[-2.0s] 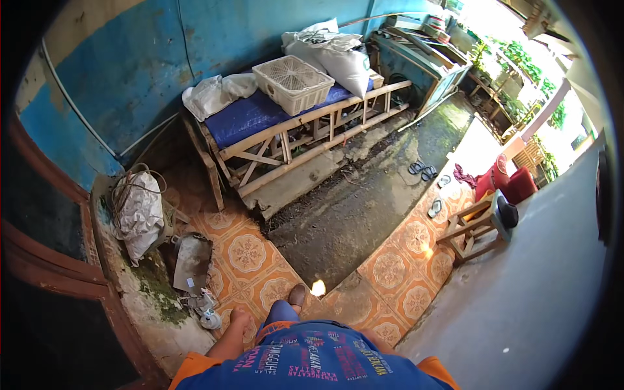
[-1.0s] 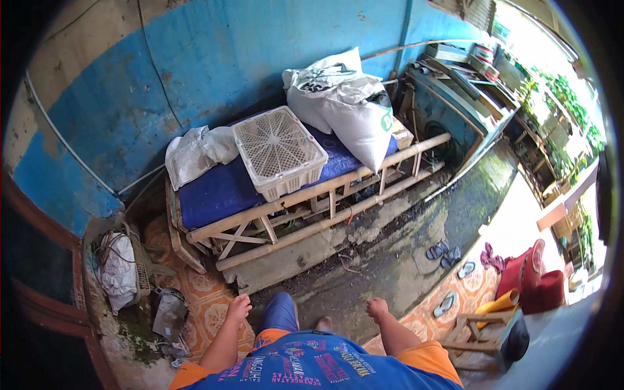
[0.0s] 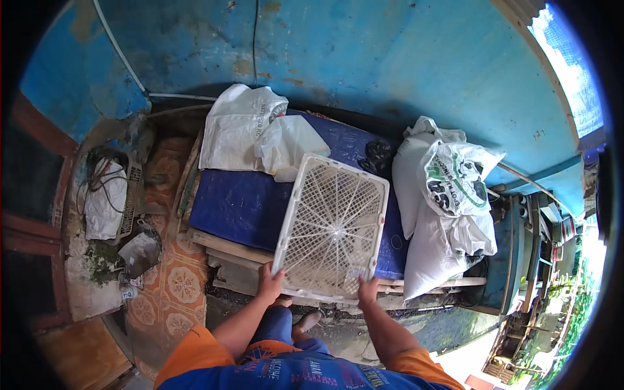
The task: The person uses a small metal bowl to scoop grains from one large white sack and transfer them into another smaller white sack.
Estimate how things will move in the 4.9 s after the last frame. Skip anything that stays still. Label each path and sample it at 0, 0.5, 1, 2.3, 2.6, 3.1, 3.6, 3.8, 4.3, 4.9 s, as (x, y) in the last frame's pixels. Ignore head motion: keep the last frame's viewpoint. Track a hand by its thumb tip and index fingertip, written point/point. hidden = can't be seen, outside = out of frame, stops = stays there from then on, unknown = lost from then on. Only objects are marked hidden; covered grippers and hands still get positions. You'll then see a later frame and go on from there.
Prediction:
white plastic lattice basket: (334, 230) (243, 204) (228, 196) (247, 202) stops
smaller white woven sack with printed logo: (456, 177) (456, 177) (456, 177) hidden (501, 222) (417, 270) (419, 294) (424, 261) (394, 242) (392, 246)
left hand: (283, 270)/(274, 263) (203, 266)/(198, 260) (206, 254)/(193, 258) (463, 248)/(430, 197) (393, 229)/(387, 193) (336, 279)/(343, 262) (361, 267)/(363, 259) (346, 251)/(313, 224) (393, 260)/(391, 250) (312, 245)/(328, 232)
right hand: (357, 276)/(371, 274) (303, 245)/(314, 237) (395, 216)/(402, 207) unknown

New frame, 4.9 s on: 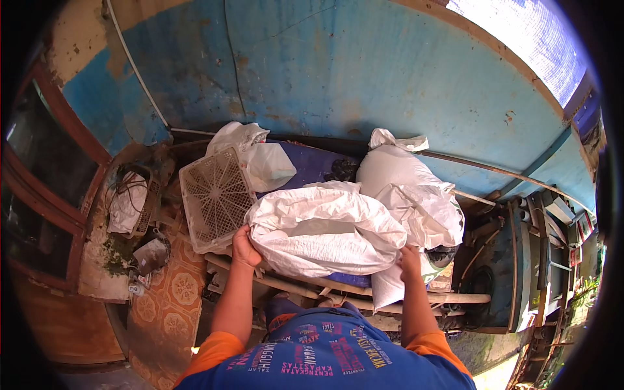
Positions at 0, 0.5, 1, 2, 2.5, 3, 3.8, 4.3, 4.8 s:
smaller white woven sack with printed logo: (324, 232) (323, 256) (310, 248) (309, 237) (312, 231) (311, 208) (314, 218) (309, 210) (310, 217)
left hand: (250, 222)/(264, 215) (256, 228)/(274, 223) (323, 251)/(324, 246) (287, 210)/(288, 214) (287, 297)/(293, 289) (299, 242)/(296, 236) (301, 275)/(303, 263) (301, 230)/(298, 227) (283, 256)/(278, 251)
right hand: (399, 247)/(401, 244) (358, 229)/(359, 214) (340, 208)/(339, 216) (323, 298)/(330, 294) (331, 203)/(338, 183) (311, 252)/(309, 236) (323, 201)/(329, 191) (329, 240)/(328, 225) (309, 248)/(309, 237)

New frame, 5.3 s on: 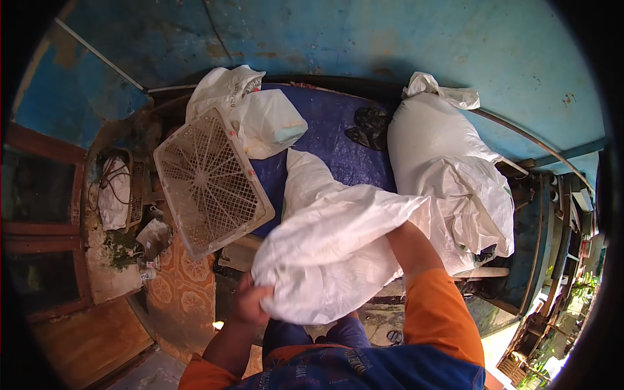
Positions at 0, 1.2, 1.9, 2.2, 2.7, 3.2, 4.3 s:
smaller white woven sack with printed logo: (327, 249) (331, 216) (333, 222) (340, 223) (331, 220) stops
large white sack of grain: (466, 210) (466, 210) (466, 210) (463, 229) (478, 241) (464, 231) (477, 282)
left hand: (270, 289)/(277, 255) (308, 232)/(306, 212) (310, 282)/(308, 263) (344, 279)/(344, 258) (424, 289)/(431, 262) (424, 212)/(427, 204) (396, 243)/(421, 236)
right hand: (341, 201)/(338, 184) (335, 209)/(335, 195) (492, 238)/(510, 226) (482, 245)/(488, 237) (435, 280)/(434, 268) (471, 258)/(504, 250) (530, 304)/(528, 287)

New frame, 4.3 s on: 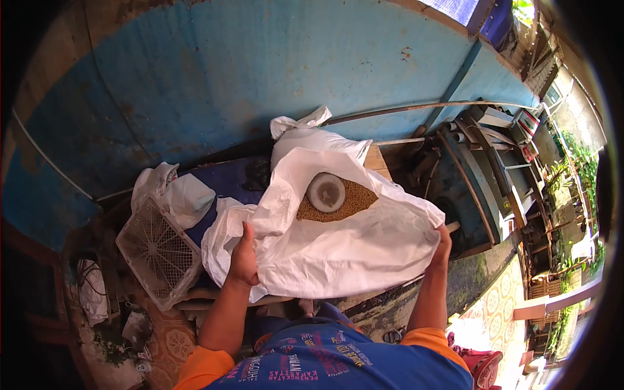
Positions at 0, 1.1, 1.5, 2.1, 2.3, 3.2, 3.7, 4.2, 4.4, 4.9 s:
large white sack of grain: (341, 224) (345, 210) (347, 216) (346, 206) (346, 215) (357, 192) (353, 197) stops
small metal bowl: (327, 192) (327, 192) (327, 192) (327, 192) (327, 192) (327, 192) (325, 191) (324, 191) (332, 191) (347, 192)
left hand: (244, 219)/(272, 214) (302, 200)/(303, 199) (301, 226)/(302, 224) (316, 214)/(303, 203) (297, 199)/(298, 195) (307, 211)/(294, 192) (307, 220)/(292, 198) (306, 219)/(291, 197) (308, 219)/(293, 197) (312, 220)/(295, 200)
right hand: (437, 216)/(423, 207) (339, 189)/(331, 192) (399, 169)/(399, 173) (354, 204)/(347, 202) (392, 204)/(382, 202) (350, 162)/(349, 151) (312, 200)/(313, 185) (328, 193)/(329, 184) (332, 196)/(335, 183) (355, 195)/(351, 184)

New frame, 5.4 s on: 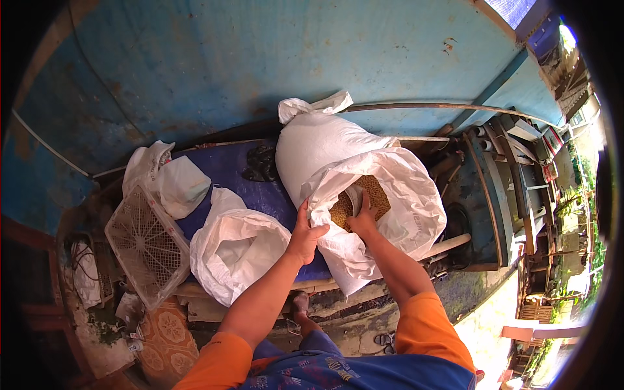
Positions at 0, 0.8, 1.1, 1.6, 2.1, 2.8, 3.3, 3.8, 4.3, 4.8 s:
smaller white woven sack with printed logo: (238, 252) (238, 252) (238, 252) (247, 251) (251, 239) (232, 232) (234, 247) (235, 253) stops
small metal bowl: (349, 205) (354, 209) (368, 211) (319, 268) (250, 234) (221, 210) (383, 230) (364, 209) (371, 196) (354, 202)
left hand: (327, 227)/(313, 198) (321, 229)/(304, 202) (303, 240)/(285, 215) (241, 288)/(206, 293) (230, 276)/(224, 269) (206, 267)/(197, 264) (231, 291)/(204, 280) (293, 277)/(273, 257) (326, 230)/(317, 220) (319, 232)/(318, 226)
right hand: (350, 219)/(367, 189) (363, 218)/(355, 212) (381, 229)/(374, 219) (342, 286)/(330, 269) (267, 243)/(269, 216) (253, 228)/(242, 202) (392, 257)/(421, 222) (381, 214)/(392, 186) (381, 199)/(380, 181) (351, 218)/(371, 192)

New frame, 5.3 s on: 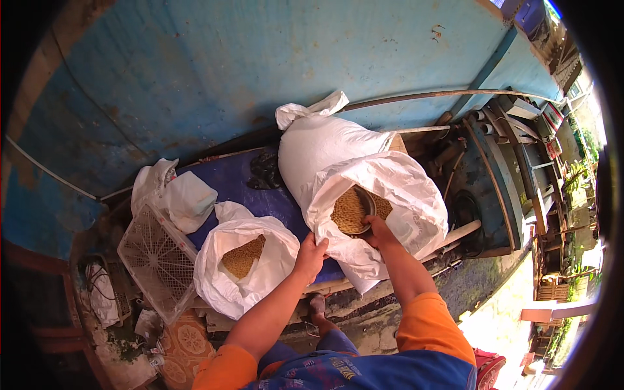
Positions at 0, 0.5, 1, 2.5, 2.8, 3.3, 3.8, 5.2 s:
smaller white woven sack with printed logo: (245, 261) (245, 261) (250, 263) (230, 257) stops
small metal bowl: (353, 211) (365, 213) (320, 276) (377, 224) (362, 215) (358, 213) (355, 211) (353, 269)
left hand: (324, 238)/(324, 232) (301, 256)/(289, 240) (243, 305)/(216, 311) (247, 325)/(257, 322) (310, 279)/(295, 264) (319, 239)/(315, 233) (320, 238)/(317, 230) (246, 300)/(226, 285)
right hand: (358, 219)/(351, 210) (380, 228)/(372, 216) (339, 290)/(332, 267) (381, 251)/(391, 228) (376, 225)/(390, 199) (369, 199)/(375, 187) (349, 220)/(368, 196) (370, 286)/(360, 267)

